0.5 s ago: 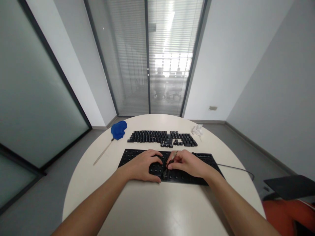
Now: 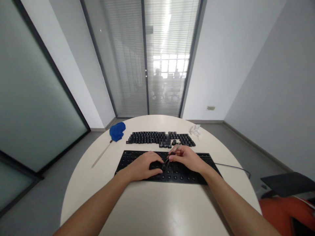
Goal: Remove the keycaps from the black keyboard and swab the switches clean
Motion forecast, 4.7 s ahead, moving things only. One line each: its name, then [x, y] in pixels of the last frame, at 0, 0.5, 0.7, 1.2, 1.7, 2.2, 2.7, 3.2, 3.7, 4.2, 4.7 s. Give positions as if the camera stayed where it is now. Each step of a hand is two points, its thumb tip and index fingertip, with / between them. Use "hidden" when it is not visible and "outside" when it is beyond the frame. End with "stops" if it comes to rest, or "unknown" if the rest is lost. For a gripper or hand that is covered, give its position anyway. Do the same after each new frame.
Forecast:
wire keycap puller: [171, 156] [171, 154] [171, 154] [170, 152] [171, 152] [175, 149] [178, 148] [178, 148] [177, 151] [159, 160] [160, 155]
small black keycap: [164, 168] [164, 166] [164, 166] [161, 162] [163, 162] [162, 164] [155, 145] stops
left hand: [163, 173]/[165, 165] [163, 167]/[166, 165] [163, 167]/[165, 167] [160, 159]/[164, 158] [162, 166]/[166, 161] [162, 168]/[164, 165] [154, 146]/[155, 144] [157, 147]/[158, 145] [154, 145]/[156, 141] [152, 156]/[154, 155] [152, 160]/[152, 160]
right hand: [168, 157]/[169, 156] [168, 157]/[169, 154] [168, 158]/[168, 155] [167, 154]/[167, 151] [169, 154]/[169, 152] [173, 149]/[173, 148] [175, 150]/[175, 149] [175, 150]/[175, 149] [173, 150]/[168, 146] [159, 165]/[155, 159] [159, 151]/[159, 149]

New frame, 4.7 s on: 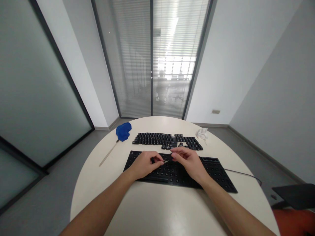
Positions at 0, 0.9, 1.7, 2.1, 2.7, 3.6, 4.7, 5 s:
wire keycap puller: [172, 157] [162, 166] [161, 167] [159, 175] [159, 172] [163, 171] [175, 158] [176, 157]
black spacebar keycap: [156, 180] [156, 180] [156, 180] [156, 180] [156, 178] [156, 177] [160, 166] [161, 164]
left hand: [163, 163]/[163, 162] [145, 182]/[153, 157] [151, 183]/[158, 160] [153, 184]/[158, 163] [153, 185]/[152, 173] [152, 187]/[152, 174] [156, 171]/[153, 173] [153, 171]/[152, 172]
right hand: [172, 154]/[170, 151] [160, 167]/[155, 163] [159, 169]/[156, 170] [160, 181]/[152, 177] [161, 180]/[161, 178] [162, 178]/[161, 176] [170, 164]/[171, 162] [171, 164]/[172, 163]

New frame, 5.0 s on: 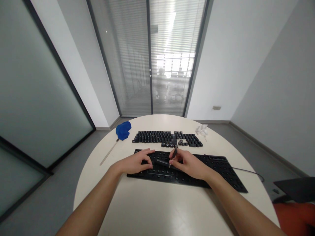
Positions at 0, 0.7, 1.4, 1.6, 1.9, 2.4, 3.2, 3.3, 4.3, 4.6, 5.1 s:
wire keycap puller: [175, 153] [174, 154] [175, 156] [180, 152] [184, 151] stops
black spacebar keycap: [161, 162] [162, 161] [164, 161] [162, 156] [153, 146] [154, 145] [155, 148] [155, 148] [153, 148] [154, 147] [155, 146]
left hand: [152, 168]/[151, 169] [149, 177]/[154, 161] [159, 160]/[159, 159] [152, 153]/[153, 153] [145, 145]/[146, 144] [147, 145]/[148, 144] [148, 146]/[148, 146] [148, 146]/[148, 146] [145, 146]/[144, 147] [145, 148]/[146, 147] [146, 146]/[147, 145]
right hand: [169, 161]/[171, 159] [170, 162]/[170, 159] [172, 162]/[171, 160] [178, 157]/[178, 156] [181, 154]/[182, 154] [182, 156]/[182, 155] stops

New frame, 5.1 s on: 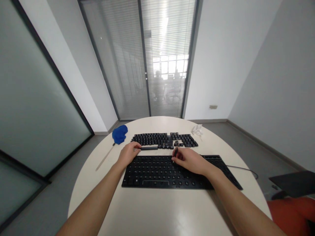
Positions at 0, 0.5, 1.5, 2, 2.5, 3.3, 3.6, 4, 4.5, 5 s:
black spacebar keycap: [149, 148] [149, 147] [150, 148] [149, 149] [148, 150] [144, 151] [145, 153] [147, 150] [148, 147] [150, 147]

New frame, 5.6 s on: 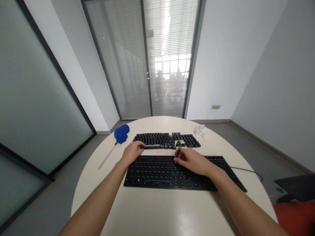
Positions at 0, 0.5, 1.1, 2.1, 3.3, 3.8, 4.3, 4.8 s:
wire keycap puller: [178, 152] [168, 154] [133, 161] [133, 165] [143, 154] [150, 153] [154, 151] [157, 150]
small black keycap: [142, 182] [142, 182] [142, 182] [139, 180] [144, 163] [148, 165] [148, 161] [151, 157]
left hand: [142, 150]/[145, 146] [135, 151]/[137, 150] [129, 153]/[134, 148] [123, 176]/[130, 164] [133, 166]/[135, 163] [142, 163]/[145, 166] [146, 158]/[152, 160] [149, 160]/[152, 155]
right hand: [175, 159]/[176, 158] [163, 159]/[165, 160] [133, 166]/[129, 164] [129, 169]/[129, 174] [136, 157]/[140, 157] [145, 158]/[146, 159] [149, 154]/[150, 156] [151, 153]/[152, 154]

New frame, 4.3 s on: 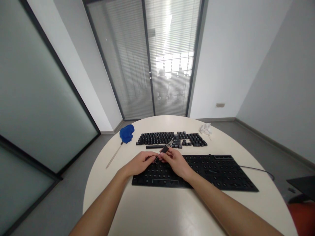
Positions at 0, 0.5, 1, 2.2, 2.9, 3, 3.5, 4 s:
wire keycap puller: [164, 150] [167, 149] [174, 145] [175, 146] [161, 159] [155, 165] [138, 172] [143, 164]
small black keycap: [156, 160] [158, 157] [158, 159] [142, 146] stops
left hand: [157, 157]/[162, 159] [160, 159]/[162, 154] [160, 162]/[163, 156] [141, 147]/[142, 145] [142, 147]/[143, 143] [141, 148]/[142, 145] [138, 154]/[140, 153] [140, 158]/[142, 159]
right hand: [160, 153]/[160, 155] [162, 152]/[162, 153] [168, 147]/[169, 150] [169, 149]/[170, 148] [157, 162]/[154, 162] [152, 168]/[149, 166] [135, 176]/[131, 175] [140, 166]/[138, 168]

